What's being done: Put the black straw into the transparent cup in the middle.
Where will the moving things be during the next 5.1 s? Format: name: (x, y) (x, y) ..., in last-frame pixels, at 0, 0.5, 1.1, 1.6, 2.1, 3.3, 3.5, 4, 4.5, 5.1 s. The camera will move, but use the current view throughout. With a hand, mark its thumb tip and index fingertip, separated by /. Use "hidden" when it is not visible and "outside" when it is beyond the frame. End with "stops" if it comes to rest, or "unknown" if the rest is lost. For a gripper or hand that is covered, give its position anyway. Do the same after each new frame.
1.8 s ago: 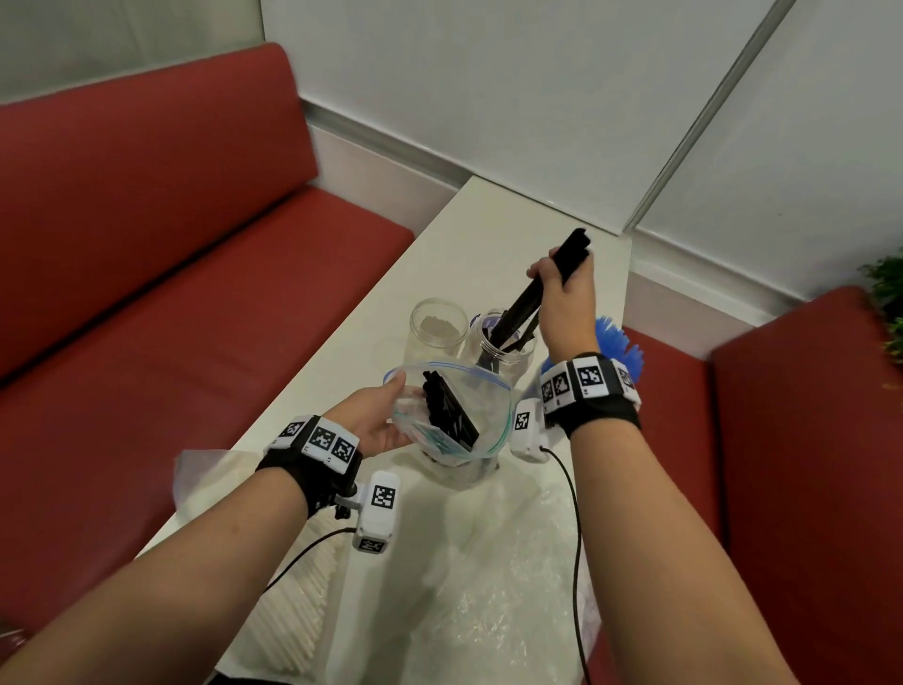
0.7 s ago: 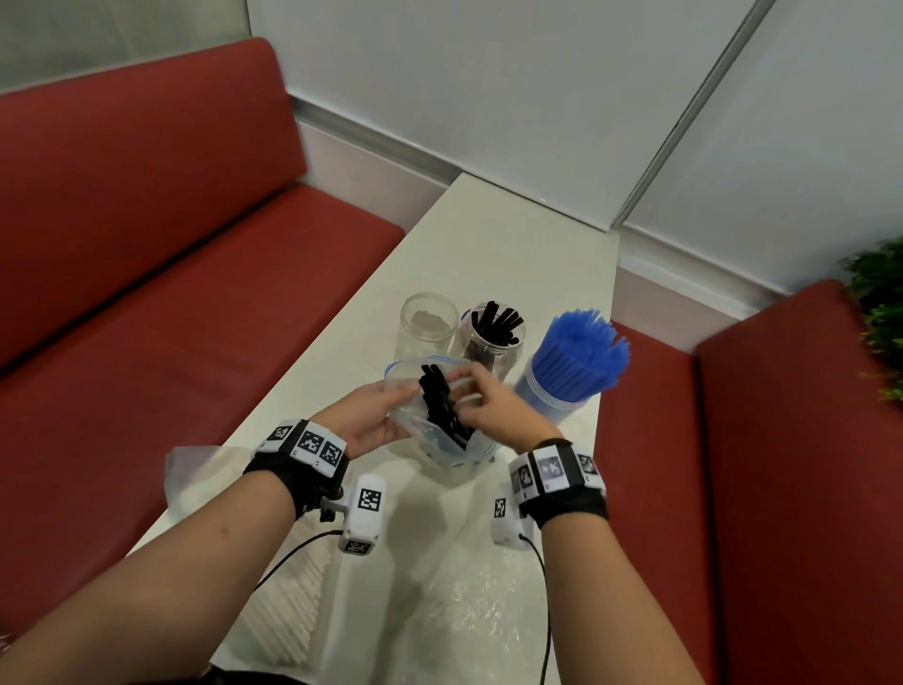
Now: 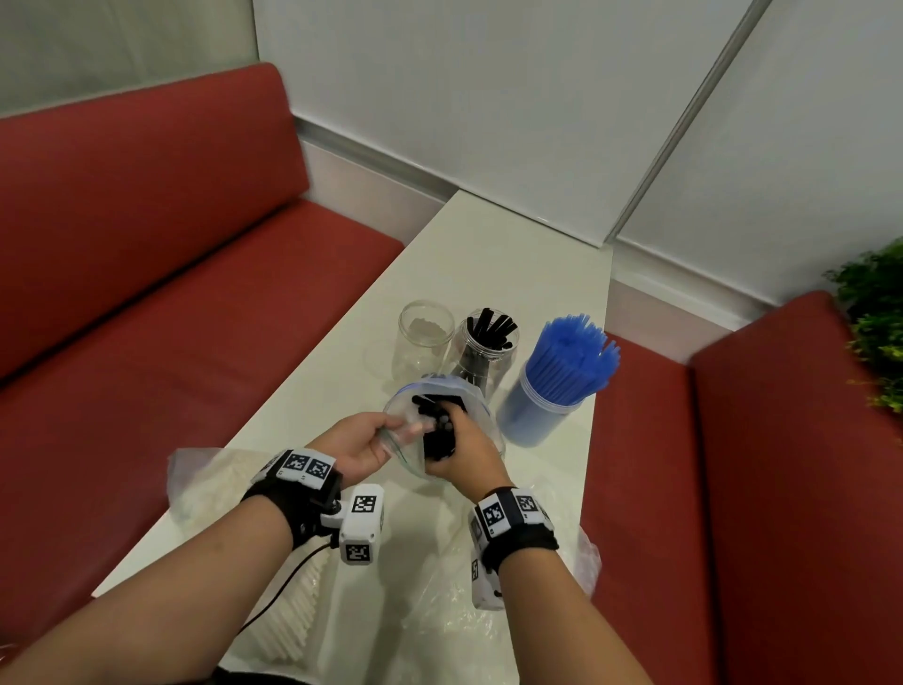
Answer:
clear zip bag with blue seal: (437, 425) (429, 441) (420, 430) (422, 426) (437, 418) (433, 421) (428, 419) (419, 423) (421, 414) (439, 429)
bunch of black straws: (439, 428) (452, 419) (454, 414) (470, 408) (525, 266) (477, 332) hidden hidden hidden hidden
bunch of black straws: hidden hidden hidden hidden hidden hidden hidden (424, 426) (456, 404) (489, 394)
left hand: (404, 421)/(422, 420) (414, 392)/(434, 391) (393, 369)/(412, 380) (393, 368)/(410, 380) (396, 366)/(412, 382) (392, 367)/(409, 389) (380, 366)/(396, 390) (387, 383)/(409, 403) (390, 364)/(412, 378) (401, 373)/(417, 395)
right hand: (421, 454)/(427, 402) (439, 419)/(447, 387) (443, 416)/(445, 407) (453, 406)/(452, 396) (522, 243)/(523, 235) (487, 306)/(483, 288) (458, 375)/(444, 367) (409, 462)/(430, 406) (436, 417)/(443, 385) (479, 379)/(479, 380)

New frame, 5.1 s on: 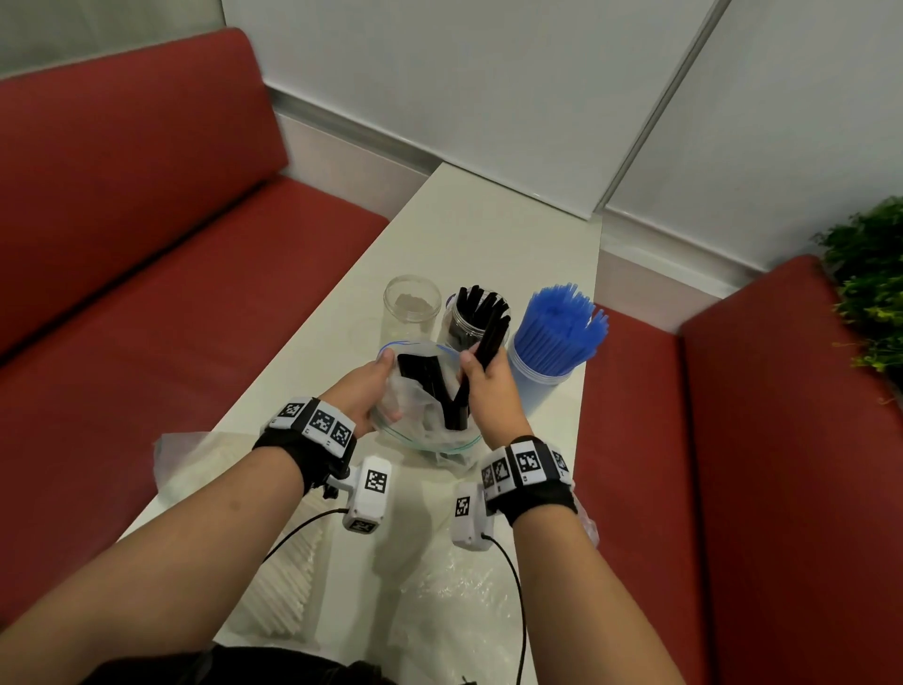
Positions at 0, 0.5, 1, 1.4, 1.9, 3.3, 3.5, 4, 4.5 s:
bunch of black straws: (477, 367) (532, 230) hidden hidden hidden hidden hidden hidden hidden
bunch of black straws: hidden hidden hidden hidden (432, 388) (468, 394) (469, 386) (533, 251) (500, 244)
right hand: (466, 352)/(466, 353) (521, 210)/(529, 207) (489, 263)/(495, 248) (463, 296)/(470, 277) (440, 419)/(437, 381) (457, 396)/(457, 380) (458, 388)/(460, 369) (531, 233)/(535, 222) (490, 224)/(493, 212)

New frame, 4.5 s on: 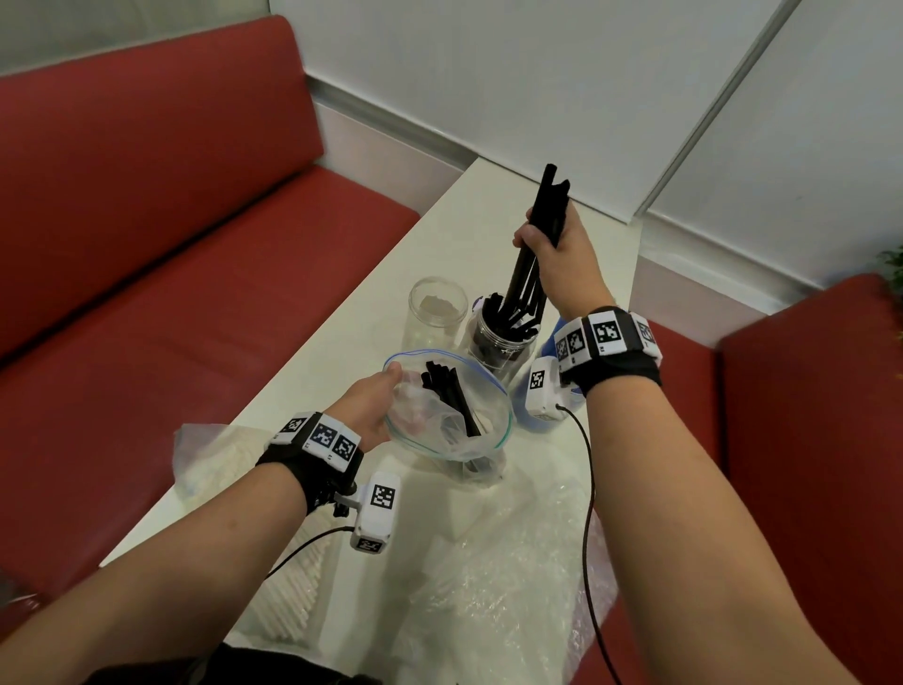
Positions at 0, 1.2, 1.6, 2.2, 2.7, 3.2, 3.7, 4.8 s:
bunch of black straws: (535, 254) (500, 322) hidden hidden hidden hidden hidden hidden
bunch of black straws: hidden hidden (449, 403) (482, 379) (552, 278) (541, 274) (542, 285) (581, 274)
right hand: (526, 231)/(529, 219) (505, 303)/(499, 281) (439, 435)/(454, 391) (462, 388)/(471, 375) (543, 258)/(556, 243) (528, 263)/(533, 251) (530, 256)/(538, 252) (577, 235)/(565, 251)

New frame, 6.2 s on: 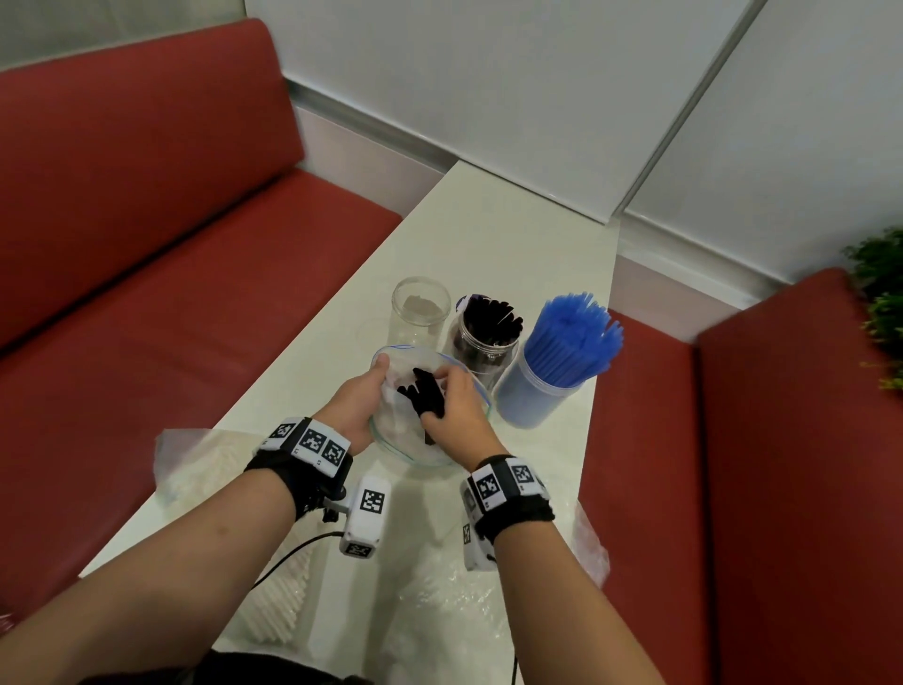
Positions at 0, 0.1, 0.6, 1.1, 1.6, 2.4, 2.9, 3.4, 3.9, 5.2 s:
bunch of black straws: (427, 397) (430, 403) (447, 401) (454, 397) (502, 331) (532, 261) (556, 248) (521, 276) (522, 277) hidden
right hand: (424, 415)/(429, 381) (424, 430)/(430, 385) (432, 406)/(435, 387) (453, 392)/(454, 375) (507, 295)/(503, 291) (533, 234)/(535, 224) (563, 221)/(569, 215) (515, 253)/(519, 248) (509, 265)/(513, 261) (490, 309)/(501, 288)

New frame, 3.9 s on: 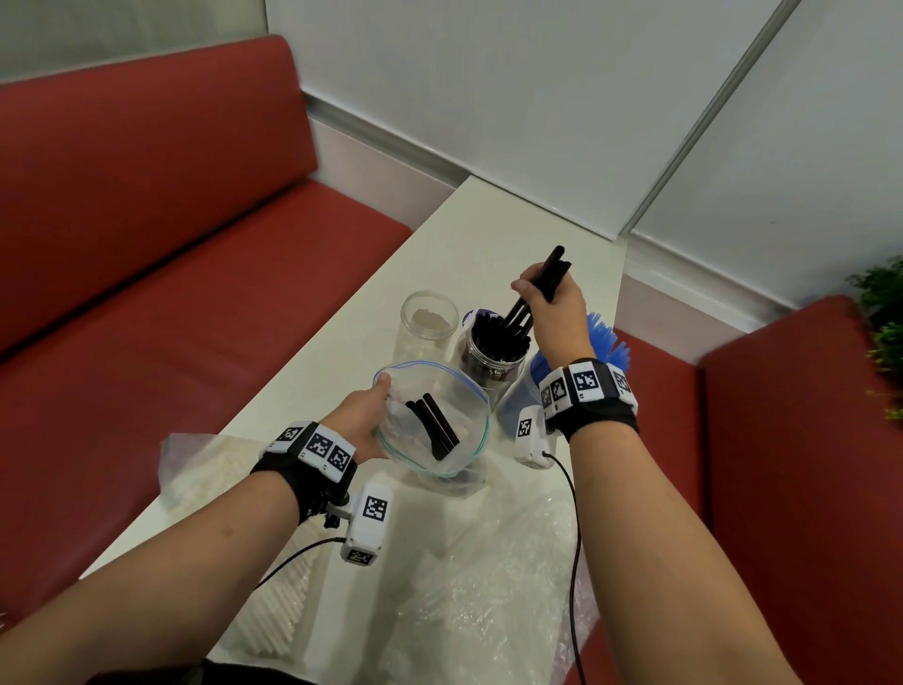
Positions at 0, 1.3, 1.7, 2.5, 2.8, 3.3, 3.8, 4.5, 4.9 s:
bunch of black straws: hidden hidden hidden (457, 417) (469, 410) (534, 309) (554, 308) (518, 307) (488, 343)
right hand: (520, 284)/(523, 280) (499, 326)/(510, 306) (455, 372)/(449, 349) (436, 430)/(435, 409) (453, 408)/(447, 403) (525, 287)/(528, 283) (551, 292)/(563, 288) (500, 306)/(507, 297) (496, 325)/(491, 321)

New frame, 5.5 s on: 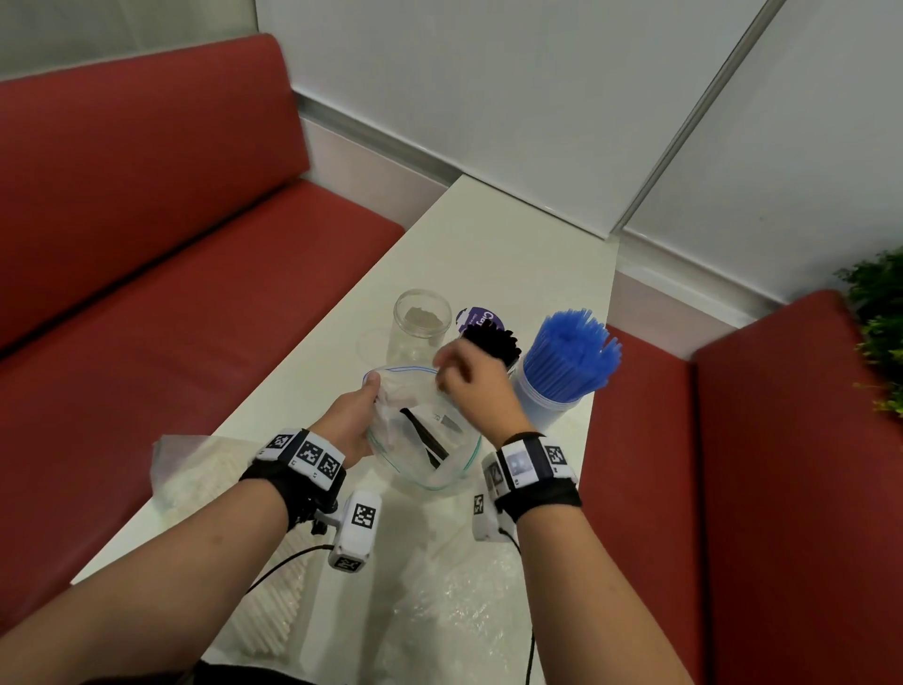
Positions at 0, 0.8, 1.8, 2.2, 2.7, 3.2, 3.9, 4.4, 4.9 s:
clear zip bag with blue seal: (423, 427) (420, 409) (429, 436) (432, 443) (431, 444) (428, 445) (420, 448) (416, 454) (418, 443)
bunch of black straws: (425, 436) (479, 382) (540, 294) (535, 292) (536, 323) (531, 315) hidden hidden hidden
left hand: (375, 370)/(398, 394) (366, 369)/(388, 386) (391, 380)/(407, 412) (394, 391)/(410, 422) (393, 392)/(408, 423) (389, 394)/(405, 424) (390, 400)/(400, 421) (395, 402)/(406, 395) (399, 391)/(397, 363)
right hand: (449, 371)/(437, 360) (445, 410)/(447, 394) (515, 295)/(519, 291) (515, 291)/(518, 289) (514, 288)/(515, 286) (499, 302)/(498, 296) (464, 338)/(491, 306) (460, 447)/(450, 422) (496, 414)/(503, 397)

